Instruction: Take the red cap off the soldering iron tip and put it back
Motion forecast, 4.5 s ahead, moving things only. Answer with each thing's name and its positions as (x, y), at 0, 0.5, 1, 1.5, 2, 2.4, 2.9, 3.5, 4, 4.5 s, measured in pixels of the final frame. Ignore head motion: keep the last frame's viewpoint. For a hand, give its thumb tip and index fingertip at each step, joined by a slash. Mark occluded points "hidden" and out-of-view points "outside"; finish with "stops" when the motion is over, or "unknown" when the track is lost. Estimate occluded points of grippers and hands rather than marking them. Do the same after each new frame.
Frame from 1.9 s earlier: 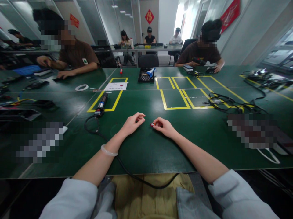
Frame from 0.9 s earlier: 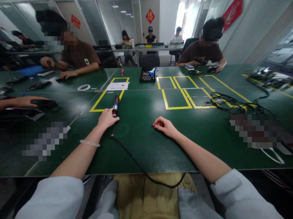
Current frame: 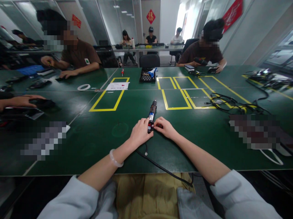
black corded soldering iron tool with blue label: (152, 116) (153, 114) (136, 110) (108, 102) (106, 101) stops
left hand: (152, 132)/(151, 120) (154, 127)/(151, 117) (135, 122)/(132, 112) (108, 113)/(103, 108) (105, 111)/(101, 111) (145, 119)/(147, 118) (154, 127)/(154, 124) (155, 129)/(154, 125) (153, 126)/(154, 125) (112, 113)/(106, 105)

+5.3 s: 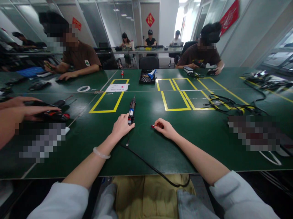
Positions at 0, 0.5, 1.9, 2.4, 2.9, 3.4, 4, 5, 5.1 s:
black corded soldering iron tool with blue label: (131, 111) (153, 116) (120, 106) (106, 104) stops
left hand: (134, 124)/(130, 116) (153, 131)/(151, 120) (120, 116)/(115, 110) (108, 111)/(100, 109) (136, 114)/(137, 114) (152, 125)/(154, 123) (153, 129)/(153, 126) (105, 116)/(101, 111) (105, 116)/(101, 110)

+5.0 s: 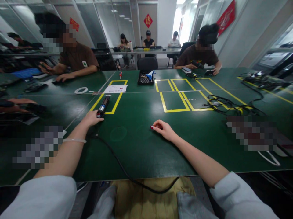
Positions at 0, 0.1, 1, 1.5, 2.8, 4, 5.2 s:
black corded soldering iron tool with blue label: (103, 106) (103, 107) (144, 117) (150, 117) (108, 104) (107, 107) (110, 106)
left hand: (103, 118)/(99, 113) (103, 119)/(99, 112) (146, 132)/(143, 122) (153, 134)/(149, 122) (110, 114)/(105, 110) (150, 130)/(152, 125) (112, 117)/(107, 112)

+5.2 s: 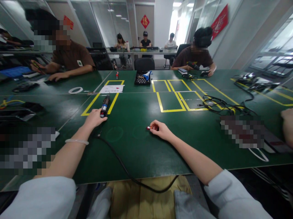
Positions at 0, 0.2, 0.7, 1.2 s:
black corded soldering iron tool with blue label: (105, 106) (112, 109) (138, 116) (145, 118)
left hand: (107, 118)/(103, 112) (115, 120)/(111, 113) (140, 130)/(137, 119) (147, 135)/(145, 122)

